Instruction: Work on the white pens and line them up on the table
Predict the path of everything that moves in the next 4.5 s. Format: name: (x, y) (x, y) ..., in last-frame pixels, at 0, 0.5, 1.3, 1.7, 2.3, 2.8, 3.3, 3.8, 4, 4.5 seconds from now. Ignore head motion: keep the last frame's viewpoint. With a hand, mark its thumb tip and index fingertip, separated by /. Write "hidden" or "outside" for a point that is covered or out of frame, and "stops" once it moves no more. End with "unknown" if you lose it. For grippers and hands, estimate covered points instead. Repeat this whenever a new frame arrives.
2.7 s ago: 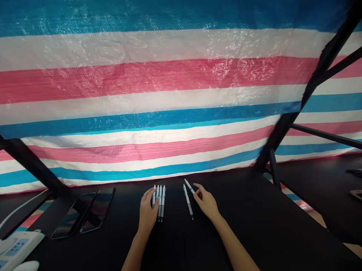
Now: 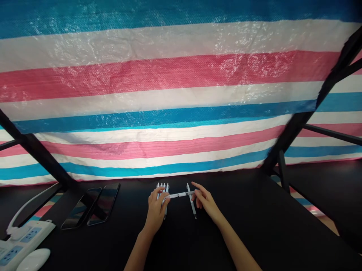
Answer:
left hand: (167, 198)/(170, 195) (168, 198)/(170, 203) (170, 200)/(172, 198) (171, 200)/(171, 195) (161, 194)/(166, 198) (157, 193)/(160, 196) (160, 194)/(163, 195) (165, 196)/(167, 198) stops
right hand: (195, 190)/(190, 183) (193, 192)/(188, 192) (195, 191)/(190, 192) (195, 189)/(191, 191) (199, 187)/(195, 188) (201, 186)/(197, 188) (200, 186)/(196, 188) (193, 192)/(188, 192) (191, 195)/(188, 193) (190, 196)/(189, 194)

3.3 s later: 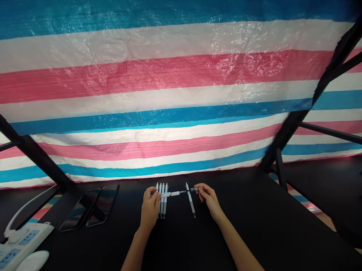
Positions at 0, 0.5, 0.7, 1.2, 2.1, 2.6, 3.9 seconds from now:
left hand: (158, 194)/(162, 195) (164, 196)/(166, 198) (165, 196)/(167, 198) (165, 197)/(168, 199) (168, 199)/(170, 195) stops
right hand: (198, 186)/(194, 188) (191, 191)/(187, 191) (190, 194)/(187, 192) (189, 195)/(188, 194) (190, 192)/(193, 202) (190, 192)/(191, 199) (191, 192)/(192, 199)

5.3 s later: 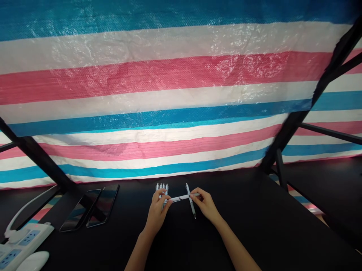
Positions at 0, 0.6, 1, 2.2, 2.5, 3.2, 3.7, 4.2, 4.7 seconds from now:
white pen with grey grip: (182, 198) (183, 199) (177, 200) (173, 213) (173, 214) (172, 214) (149, 208) (154, 200) (154, 200)
left hand: (169, 199)/(171, 200) (170, 200)/(172, 200) (169, 194)/(168, 195) (168, 194)/(157, 181) (170, 195)/(168, 185) (170, 194)/(165, 182) (151, 189)/(144, 185) (157, 193)/(152, 183) (165, 196)/(167, 191)
right hand: (190, 194)/(191, 198) (190, 194)/(193, 202) (182, 203)/(183, 209) (207, 182)/(201, 190) (208, 182)/(202, 190) (207, 182)/(201, 190) (204, 183)/(200, 191) (196, 189)/(195, 196) (190, 202)/(185, 195)

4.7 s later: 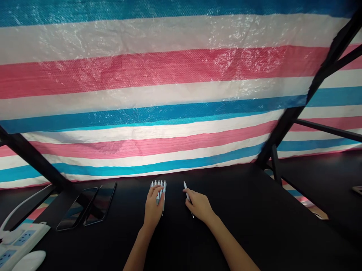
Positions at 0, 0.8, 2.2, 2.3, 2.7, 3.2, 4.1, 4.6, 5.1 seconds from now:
white pen with grey grip: (188, 199) (177, 199) (180, 194) (180, 195) (179, 198) (179, 198) (179, 199) stops
left hand: (163, 192)/(165, 188) (173, 198)/(176, 199) (173, 197)/(174, 194) (173, 196)/(174, 196) (172, 196)/(173, 200) (171, 197)/(174, 199) (174, 199)/(173, 204) (175, 199)/(175, 203) (174, 198)/(172, 208)
right hand: (188, 198)/(183, 191) (187, 190)/(185, 194) (191, 187)/(189, 187) (191, 187)/(189, 188) (189, 189)/(188, 189) stops

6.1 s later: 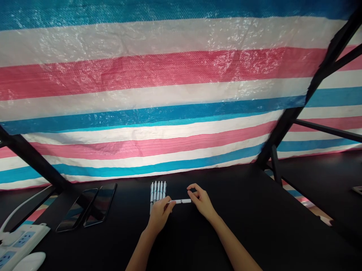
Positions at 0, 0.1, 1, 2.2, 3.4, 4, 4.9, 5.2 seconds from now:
white pen with grey grip: (178, 201) (178, 202) (180, 197) (168, 192) (181, 197) stops
left hand: (174, 200)/(172, 211) (174, 198)/(170, 212) (166, 192)/(165, 210) (153, 188)/(149, 206) (169, 193)/(167, 206) (170, 197)/(170, 200) (167, 194)/(169, 193) (167, 196)/(168, 194)
right hand: (188, 191)/(187, 191) (188, 191)/(187, 191) (184, 198)/(185, 196) (190, 191)/(189, 194) (184, 197)/(183, 197) (185, 197)/(184, 198) (186, 194)/(184, 193) (187, 193)/(185, 199)

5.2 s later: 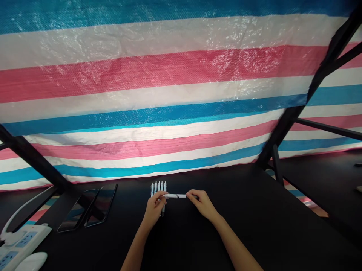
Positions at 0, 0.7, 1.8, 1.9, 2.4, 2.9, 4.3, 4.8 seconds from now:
white pen with grey grip: (182, 196) (180, 196) (178, 193) (179, 195) (177, 193) (178, 195) (152, 207) (150, 206)
left hand: (167, 197)/(169, 194) (166, 193)/(168, 194) (164, 192)/(165, 193) (164, 192)/(166, 193) (163, 191)/(165, 193) (164, 192)/(165, 192) (142, 186)/(148, 190) (152, 191)/(147, 186)

